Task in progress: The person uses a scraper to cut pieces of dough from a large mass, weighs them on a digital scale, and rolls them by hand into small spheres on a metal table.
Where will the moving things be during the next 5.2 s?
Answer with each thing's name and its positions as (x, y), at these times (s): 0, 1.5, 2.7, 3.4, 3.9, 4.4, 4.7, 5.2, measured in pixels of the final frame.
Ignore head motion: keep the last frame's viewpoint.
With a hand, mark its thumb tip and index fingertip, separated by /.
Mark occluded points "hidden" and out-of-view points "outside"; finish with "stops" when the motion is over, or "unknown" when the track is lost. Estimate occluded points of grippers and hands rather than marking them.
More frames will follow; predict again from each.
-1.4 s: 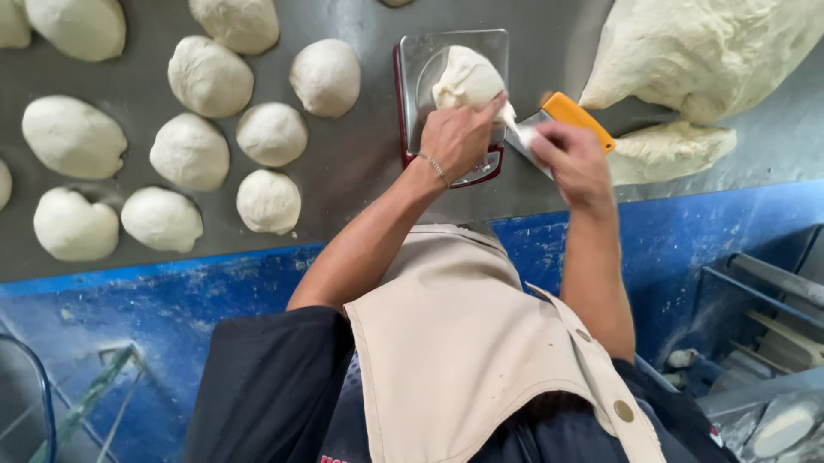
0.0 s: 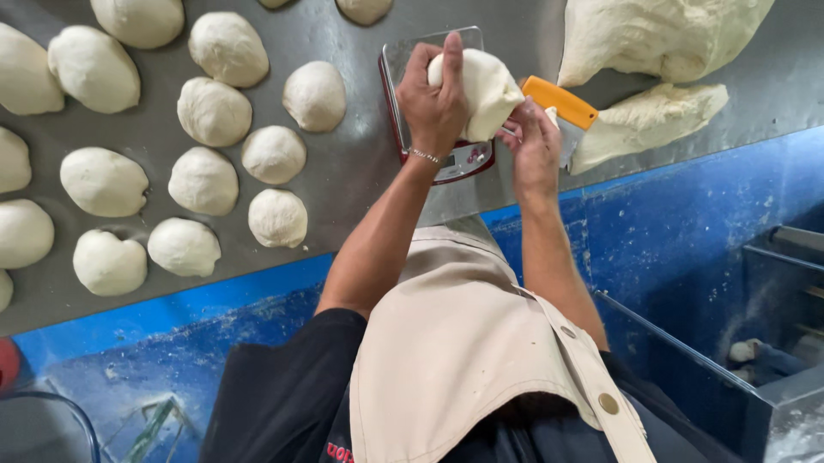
orange-handled metal dough scraper: (559, 116) (559, 116) (559, 116) (559, 116) (559, 116) (559, 116) (559, 116) (444, 129)
round dough portion: (479, 93) (550, 105) (537, 117) (529, 108) (485, 81) (439, 108) hidden hidden
left hand: (449, 43)/(448, 68) (525, 110)/(524, 92) (489, 61)/(508, 87) (511, 74)/(507, 85) (449, 32)/(459, 61) (434, 82)/(424, 60) unknown
right hand: (532, 102)/(513, 98) (585, 81)/(553, 72) (601, 81)/(559, 70) (586, 63)/(547, 72) (549, 47)/(520, 50) (509, 90)/(471, 80) (449, 161)/(463, 142) (439, 139)/(452, 114)

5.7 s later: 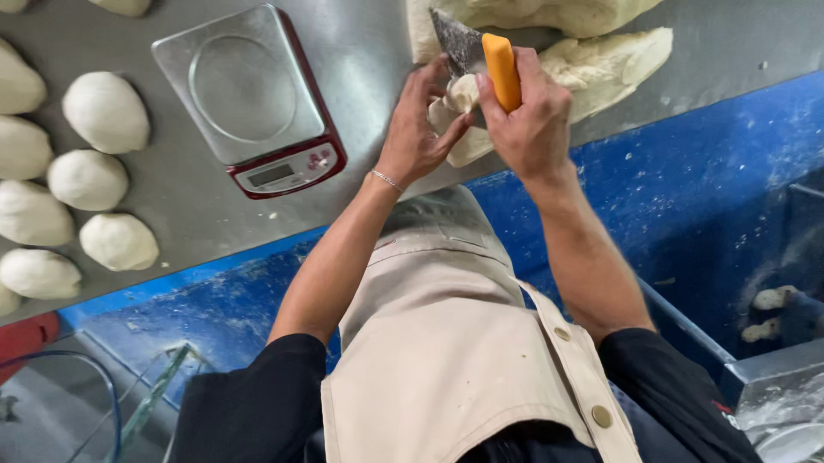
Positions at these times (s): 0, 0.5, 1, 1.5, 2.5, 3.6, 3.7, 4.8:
orange-handled metal dough scraper: (476, 58) (539, 103) (533, 95) (470, 57) (433, 177) (439, 161) (378, 161) (378, 211)
round dough portion: hidden hidden hidden (446, 74) (190, 87) (90, 73) stops
long strip of dough: (586, 77) (586, 77) (557, 26) (338, 140) stops
small dough scrap: hidden hidden hidden hidden hidden (259, 144) (241, 123) (193, 81)
left hand: (465, 114)/(439, 55) (463, 145)/(448, 92) (467, 97)/(458, 79) (467, 102)/(462, 69) (199, 50)/(186, 21) (264, 138)/(267, 134) (244, 113)/(224, 91) (195, 78)/(183, 71)
right hand: (480, 73)/(503, 52) (546, 99)/(568, 83) (535, 106)/(564, 83) (473, 101)/(493, 67) (443, 165)/(469, 146) (445, 161)/(473, 142) (392, 156)/(412, 128) (385, 203)/(402, 175)

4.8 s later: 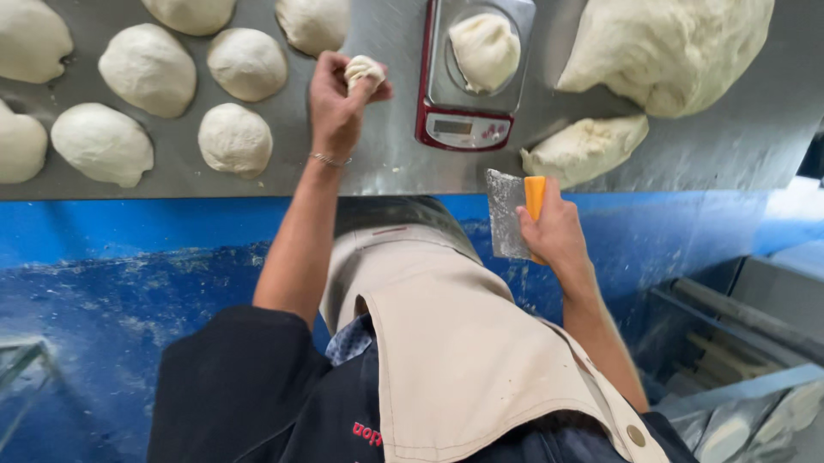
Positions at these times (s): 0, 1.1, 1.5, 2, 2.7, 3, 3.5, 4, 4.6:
orange-handled metal dough scraper: (515, 215) (510, 81) (479, 51) (530, 204) (583, 126) (581, 123) (638, 111) (635, 125) (605, 131)
small dough scrap: (364, 72) (447, 65) (445, 38) (320, 113) (368, 171) (364, 169) (520, 111) (527, 97) (490, 84)
left hand: (369, 69)/(357, 60) (454, 67)/(462, 36) (450, 62)/(453, 51) (297, 88)/(326, 97) (348, 133)/(365, 165) (377, 137)/(382, 155) (514, 175)/(548, 128) (512, 148)/(540, 93) (474, 89)/(472, 71)
right hand: (517, 208)/(539, 185) (502, 96)/(540, 47) (468, 83)/(502, 30) (531, 202)/(557, 172) (575, 114)/(609, 87) (570, 112)/(603, 81) (632, 113)/(673, 97) (636, 124)/(669, 115) (605, 135)/(628, 136)

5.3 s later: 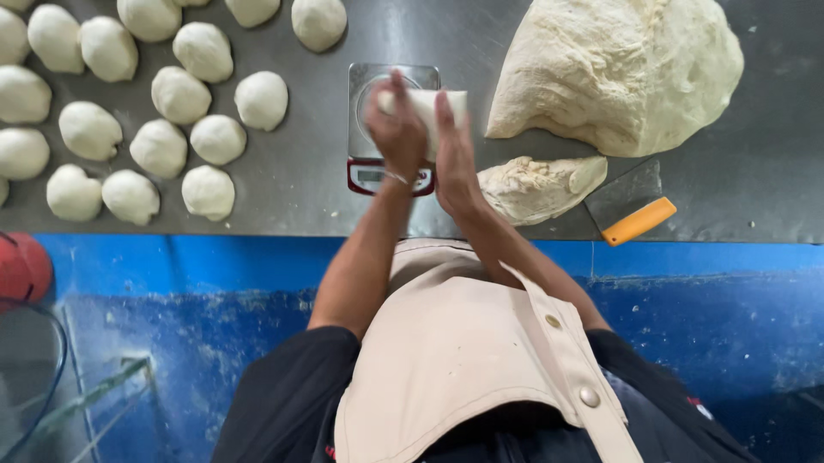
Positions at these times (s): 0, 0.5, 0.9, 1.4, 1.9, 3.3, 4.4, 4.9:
orange-handled metal dough scraper: (631, 203) (631, 203) (631, 203) (631, 203) (631, 203) (631, 203) (579, 211) (533, 151)
round dough portion: (426, 118) (592, 102) (668, 116) (712, 97) (710, 84) outside hidden hidden
long strip of dough: (541, 188) (541, 188) (541, 188) (541, 188) (541, 188) (541, 188) (588, 170) (588, 169)
small dough scrap: (503, 140) (519, 167) (519, 167) (519, 167) (519, 167) (519, 167) (527, 176) hidden
left hand: (392, 76)/(407, 90) (554, 18)/(550, 21) (647, 116)/(621, 78) (628, 55)/(635, 85) (669, 46)/(646, 59) outside (536, 188)/(527, 166) (522, 164)/(511, 165)
right hand: (453, 101)/(448, 94) (697, 85)/(610, 61) (647, 114)/(616, 136) (755, 86)/(711, 85) (729, 107)/(681, 70) (647, 231)/(647, 230) (570, 234)/(594, 227) (525, 191)/(551, 165)

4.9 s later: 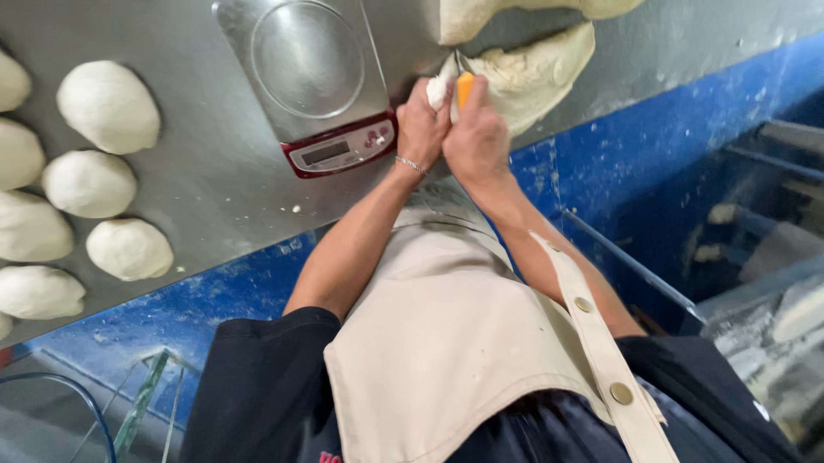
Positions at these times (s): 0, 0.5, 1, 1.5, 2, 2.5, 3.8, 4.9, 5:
orange-handled metal dough scraper: (462, 80) (491, 206) (527, 215) (515, 150) (334, 204) (404, 190) (460, 167) (483, 164) (488, 163)
round dough portion: (440, 87) (346, 51) (279, 50) stops
long strip of dough: (530, 80) (530, 80) (530, 80) (502, 98) (491, 89) stops
left hand: (457, 87)/(446, 90) (374, 85)/(359, 43) (436, 120)/(469, 68) (425, 146)/(433, 127) (394, 144)/(396, 132) (348, 101)/(315, 34) (276, 71)/(227, 43) (303, 96)/(245, 30) (305, 78)/(290, 76)
right hand: (469, 121)/(492, 81) (505, 174)/(532, 152) (544, 185)/(583, 171) (554, 122)/(592, 103) (429, 162)/(445, 130) (467, 151)/(498, 126) (496, 133)/(532, 117) (503, 138)/(540, 124) (503, 138)/(541, 124)

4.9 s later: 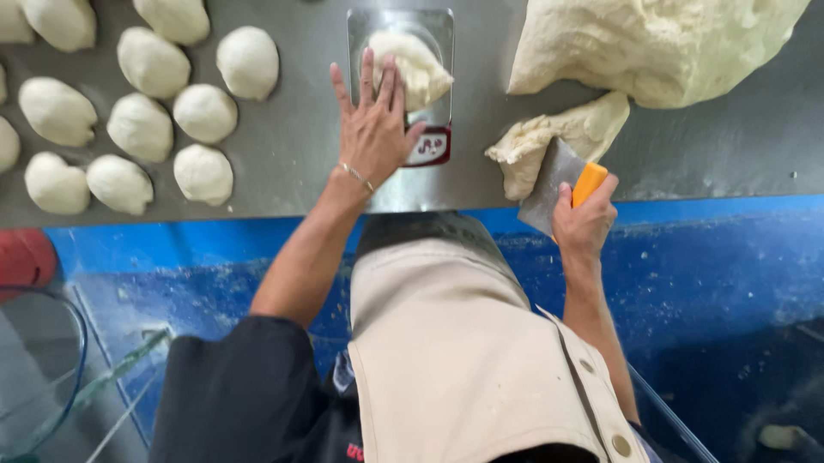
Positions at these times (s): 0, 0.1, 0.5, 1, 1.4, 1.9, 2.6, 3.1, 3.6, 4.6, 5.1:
orange-handled metal dough scraper: (563, 188) (564, 188) (568, 195) (567, 200) (582, 202) (615, 195) (600, 188) (639, 192) (684, 212) stops
round dough portion: (411, 69) (411, 69) (411, 69) (411, 69) (411, 69) (411, 69) (427, 85) (444, 90) (601, 162) (668, 123) (698, 158)
left hand: (421, 120)/(397, 66) (433, 105)/(422, 101) (523, 179)/(523, 179) (429, 217)/(436, 222) (561, 183)/(552, 172) (538, 141)/(533, 125) (447, 135)/(442, 76) (410, 43)/(437, 66) (657, 183)/(635, 130) (635, 48)/(627, 48) (773, 115)/(753, 92)
right hand: (563, 184)/(598, 176) (562, 185)/(598, 177) (565, 187)/(598, 180) (565, 187)/(597, 182) (585, 192)/(613, 189) (609, 189)/(645, 184) (602, 184)/(630, 181) (659, 171)/(676, 181) (634, 128)/(613, 145) outside/(761, 91) (716, 133)/(701, 114)

